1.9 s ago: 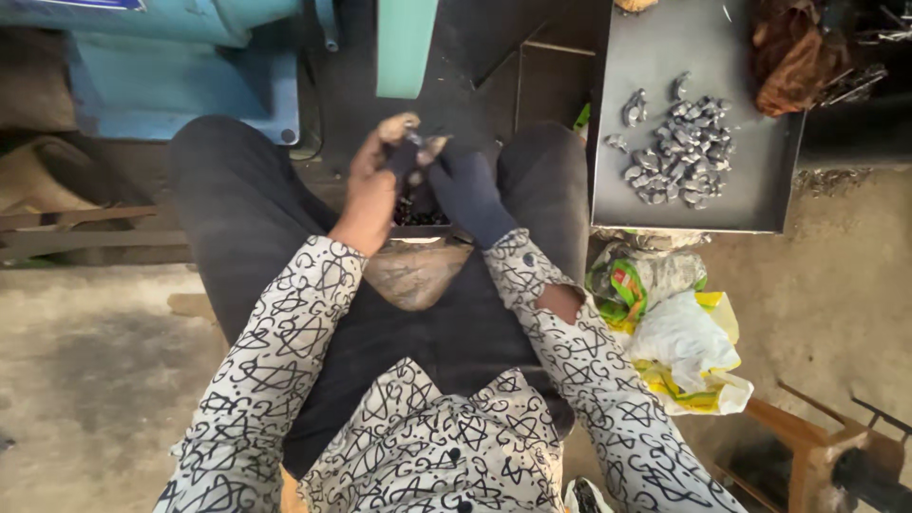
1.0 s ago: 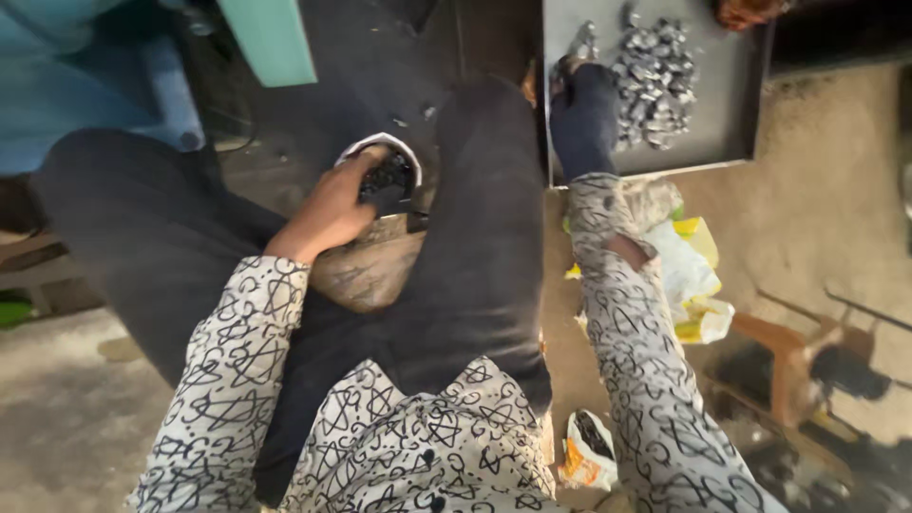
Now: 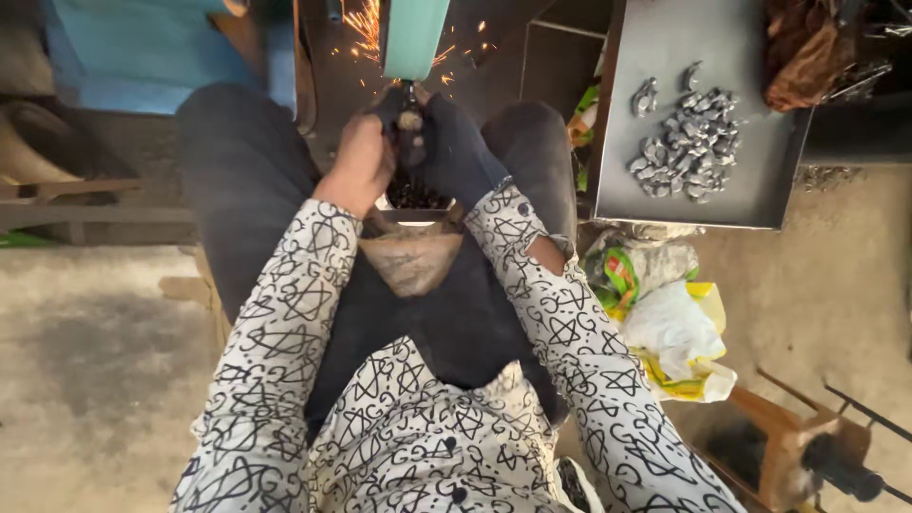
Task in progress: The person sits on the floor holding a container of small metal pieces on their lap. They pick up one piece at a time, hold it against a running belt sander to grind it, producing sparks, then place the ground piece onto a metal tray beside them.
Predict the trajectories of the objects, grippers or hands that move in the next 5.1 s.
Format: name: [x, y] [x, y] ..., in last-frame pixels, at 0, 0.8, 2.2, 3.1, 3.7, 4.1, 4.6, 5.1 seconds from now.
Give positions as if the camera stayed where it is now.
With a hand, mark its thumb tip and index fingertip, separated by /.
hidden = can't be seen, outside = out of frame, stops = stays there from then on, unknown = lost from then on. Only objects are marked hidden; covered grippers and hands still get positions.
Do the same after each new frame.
small curved metal piece: [408, 90] [430, 86] [402, 88] hidden hidden hidden hidden hidden
small curved metal piece: [650, 101] [650, 101] [650, 101] [512, 79] [401, 127] [409, 89] [402, 132] [428, 87]
left hand: [394, 104]/[409, 86] [420, 121]/[427, 91] [406, 103]/[418, 94] [412, 175]/[429, 125] [381, 127]/[388, 100] [398, 101]/[414, 90] [375, 138]/[376, 111] [422, 132]/[428, 87]
right hand: [420, 93]/[409, 108] [440, 87]/[435, 88] [418, 120]/[414, 127] [540, 63]/[540, 62] [408, 130]/[397, 135] [420, 100]/[413, 112] [401, 145]/[400, 140] [443, 86]/[434, 95]

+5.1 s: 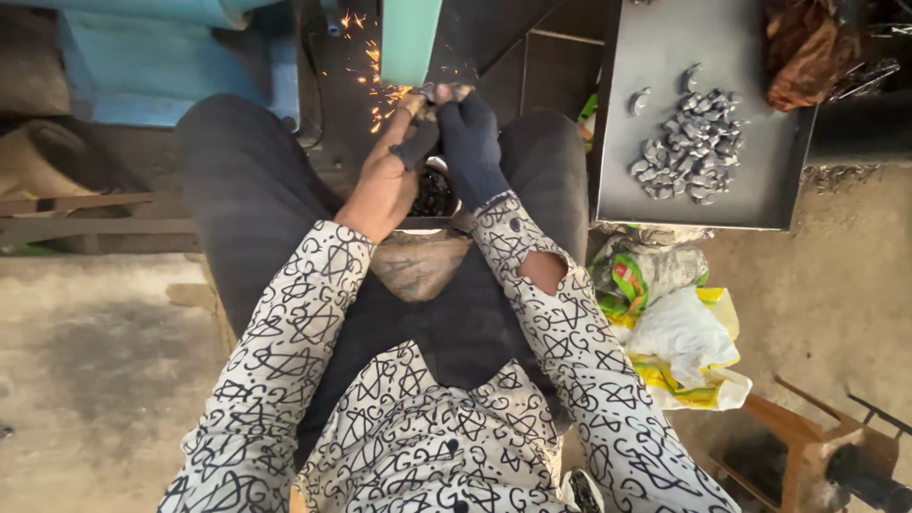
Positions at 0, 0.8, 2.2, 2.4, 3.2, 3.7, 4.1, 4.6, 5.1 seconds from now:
small curved metal piece: [640, 101] [640, 101] [420, 137] [401, 153] [403, 111] [422, 90] [414, 140] [423, 93] [406, 95]
left hand: [422, 139]/[427, 95] [414, 122]/[424, 92] [409, 156]/[403, 108] [392, 139]/[397, 117] [399, 136]/[409, 117] [406, 123]/[425, 103] [401, 125]/[410, 117] [413, 124]/[420, 94] [393, 116]/[409, 102]
right hand: [442, 93]/[434, 103] [441, 92]/[434, 89] [434, 124]/[427, 112] [409, 148]/[400, 154] [421, 128]/[421, 119] [438, 99]/[429, 101] [421, 133]/[413, 143] [440, 87]/[432, 88] [418, 129]/[414, 131]

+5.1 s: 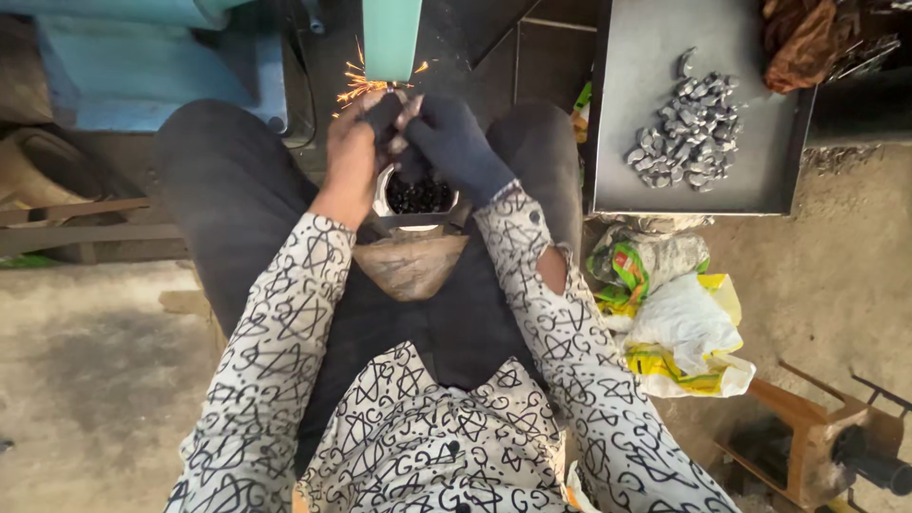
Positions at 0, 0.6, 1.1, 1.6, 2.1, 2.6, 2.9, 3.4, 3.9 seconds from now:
small curved metal piece: hidden hidden hidden [453, 94] [384, 142] [396, 103] [399, 139] [426, 93] [405, 102]
left hand: [383, 113]/[398, 97] [432, 225]/[452, 191] [416, 203]/[439, 167] [396, 138]/[410, 128] [376, 121]/[389, 115] [386, 109]/[403, 96] [374, 135]/[390, 120] [415, 129]/[419, 94] [381, 133]/[381, 103]
right hand: [409, 126]/[405, 127] [603, 129]/[637, 107] [619, 118]/[638, 104] [467, 106]/[481, 82] [398, 142]/[386, 150] [406, 111]/[396, 119] [398, 150]/[395, 147] [438, 95]/[427, 100] [415, 98]/[415, 93]

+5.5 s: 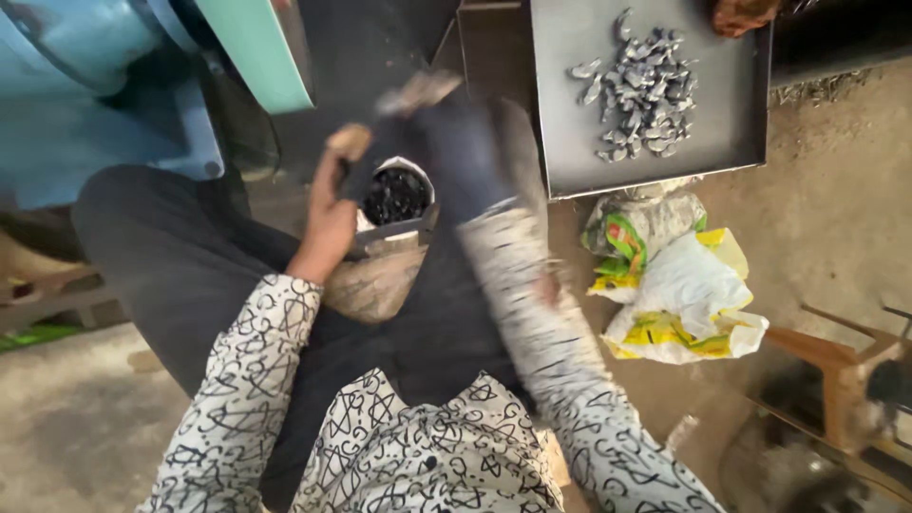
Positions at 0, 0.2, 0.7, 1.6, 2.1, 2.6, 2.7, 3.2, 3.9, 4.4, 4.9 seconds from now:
small curved metal piece: [392, 103] [333, 161] [317, 118] [343, 108] [334, 157] [341, 107] [347, 115] [322, 116] hidden hidden hidden
small curved metal piece: [584, 70] [584, 70] [584, 70] [584, 70] [584, 70] [584, 70] [584, 70] [584, 70] [430, 135] [314, 185] [322, 114]
left hand: [358, 181]/[353, 140] [323, 164]/[317, 135] [312, 134]/[328, 116] [349, 158]/[349, 116] [323, 149]/[334, 138] [338, 151]/[342, 113] [343, 159]/[344, 120] [321, 146]/[335, 123] [369, 209]/[384, 163] [297, 159]/[310, 143] [319, 141]/[325, 111]
right hand: [419, 110]/[413, 107] [352, 166]/[340, 172] [340, 120]/[326, 131] [362, 108]/[359, 113] [345, 154]/[347, 165] [362, 97]/[355, 102] [365, 114]/[357, 117] [337, 141]/[338, 155] [543, 77]/[547, 50] [345, 178]/[332, 183] [344, 116]/[337, 127]

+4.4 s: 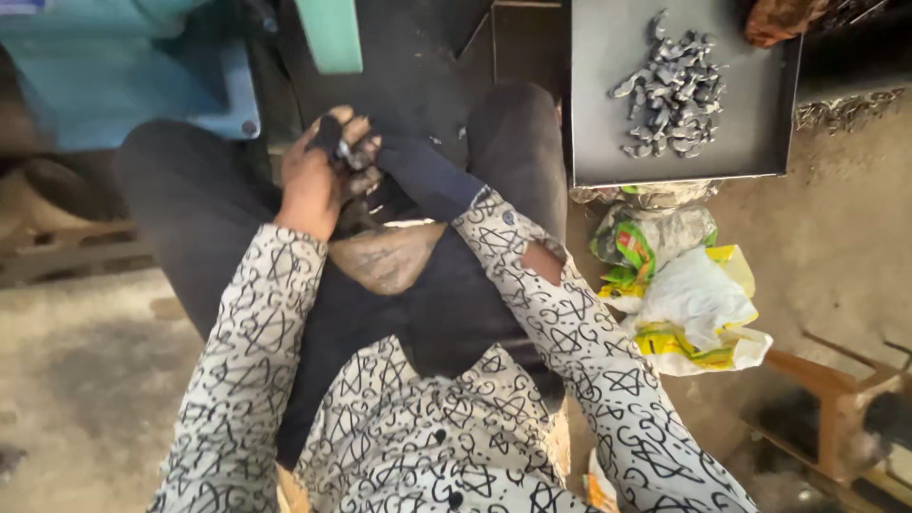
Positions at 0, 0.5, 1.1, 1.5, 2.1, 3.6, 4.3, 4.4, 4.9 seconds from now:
small curved metal piece: [346, 151] [357, 81] [367, 117] [373, 132] [382, 103] [371, 99] hidden hidden hidden
small curved metal piece: [624, 87] [624, 87] [624, 87] [624, 87] [624, 87] [624, 87] [433, 85] [367, 133] [353, 94]
left hand: [330, 127]/[344, 114] [354, 111]/[362, 81] [353, 142]/[351, 105] [346, 139]/[345, 104] [374, 140]/[381, 94] [373, 131]/[373, 108] [379, 142]/[389, 112] [346, 122]/[352, 109] [347, 112]/[365, 107]
right hand: [375, 150]/[362, 154] [380, 89]/[373, 99] [366, 137]/[380, 112] [383, 140]/[381, 116] [394, 104]/[389, 115] [397, 138]/[403, 119] [443, 106]/[446, 79] [397, 133]/[396, 109] [374, 105]/[364, 112]

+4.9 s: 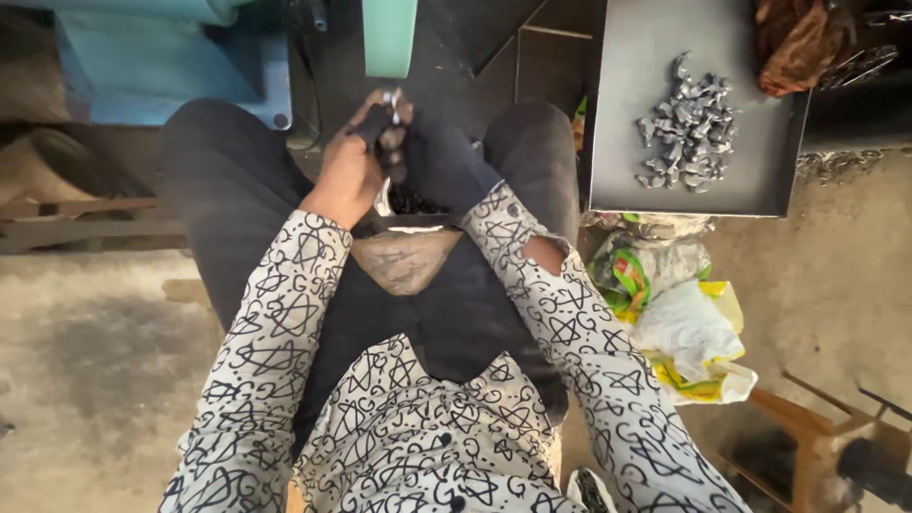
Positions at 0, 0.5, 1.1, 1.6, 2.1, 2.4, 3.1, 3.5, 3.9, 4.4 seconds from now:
small curved metal piece: [390, 98] [390, 105] [421, 84] [398, 128] [414, 86] [405, 113] hidden hidden hidden hidden
small curved metal piece: hidden hidden hidden hidden hidden hidden hidden hidden [411, 135] [395, 91]
left hand: [379, 115]/[397, 112] [383, 129]/[396, 111] [412, 122]/[422, 93] [385, 120]/[393, 106] [400, 122]/[408, 94] [398, 148]/[402, 99] [414, 192]/[411, 134] [413, 199]/[426, 159] [356, 117]/[367, 110] [382, 112]/[395, 98]
right hand: [405, 111]/[395, 117] [411, 130]/[419, 112] [439, 86]/[428, 91] [408, 134]/[407, 138] [432, 80]/[423, 84] [414, 136]/[411, 134] [633, 108]/[656, 80] [653, 83]/[663, 74] [408, 135]/[412, 131] [407, 100]/[396, 108]

